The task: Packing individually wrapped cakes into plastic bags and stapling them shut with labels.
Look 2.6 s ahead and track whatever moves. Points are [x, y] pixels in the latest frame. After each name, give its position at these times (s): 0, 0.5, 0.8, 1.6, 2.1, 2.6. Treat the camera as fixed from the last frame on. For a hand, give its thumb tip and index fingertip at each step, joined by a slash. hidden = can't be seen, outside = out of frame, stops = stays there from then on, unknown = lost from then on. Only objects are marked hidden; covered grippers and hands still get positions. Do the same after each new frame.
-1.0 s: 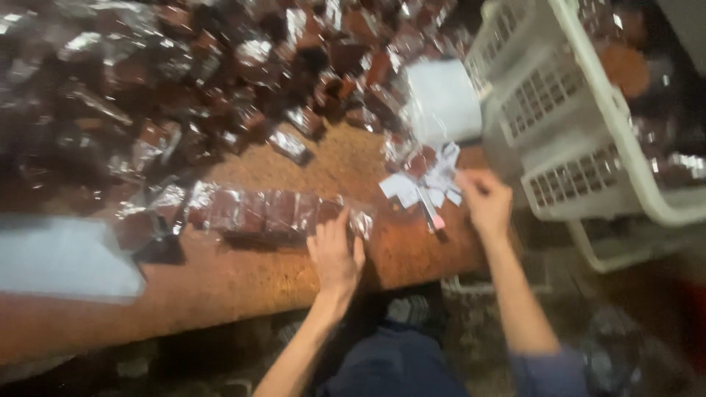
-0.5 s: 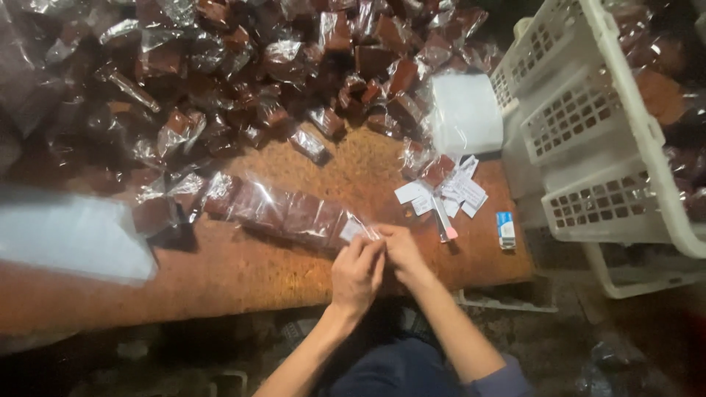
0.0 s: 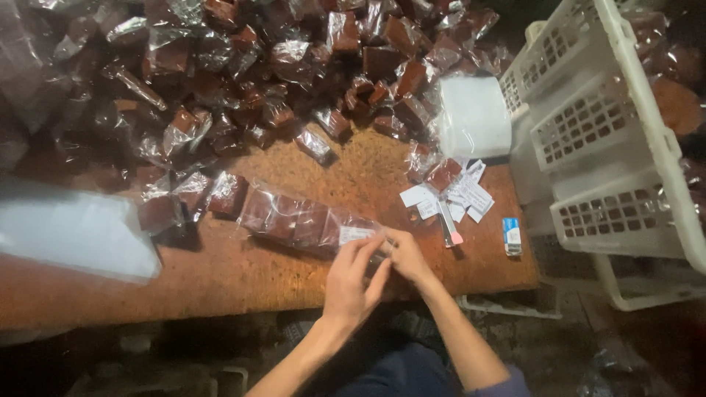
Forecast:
clear plastic bag of brown cakes: [308, 223] [303, 222] [299, 222] [358, 224] [403, 236] [398, 244]
small white paper label: [355, 235] [332, 221] [320, 221] hidden hidden hidden
left hand: [387, 260]/[383, 242] [368, 267]/[355, 235] [371, 260]/[355, 226] [374, 229]/[380, 215] [385, 230]/[397, 230] [392, 253]/[405, 260]
right hand: [363, 245]/[365, 245] [349, 229]/[377, 256] [360, 246]/[365, 246] [396, 215]/[371, 196] [416, 219]/[398, 212] [394, 261]/[398, 239]

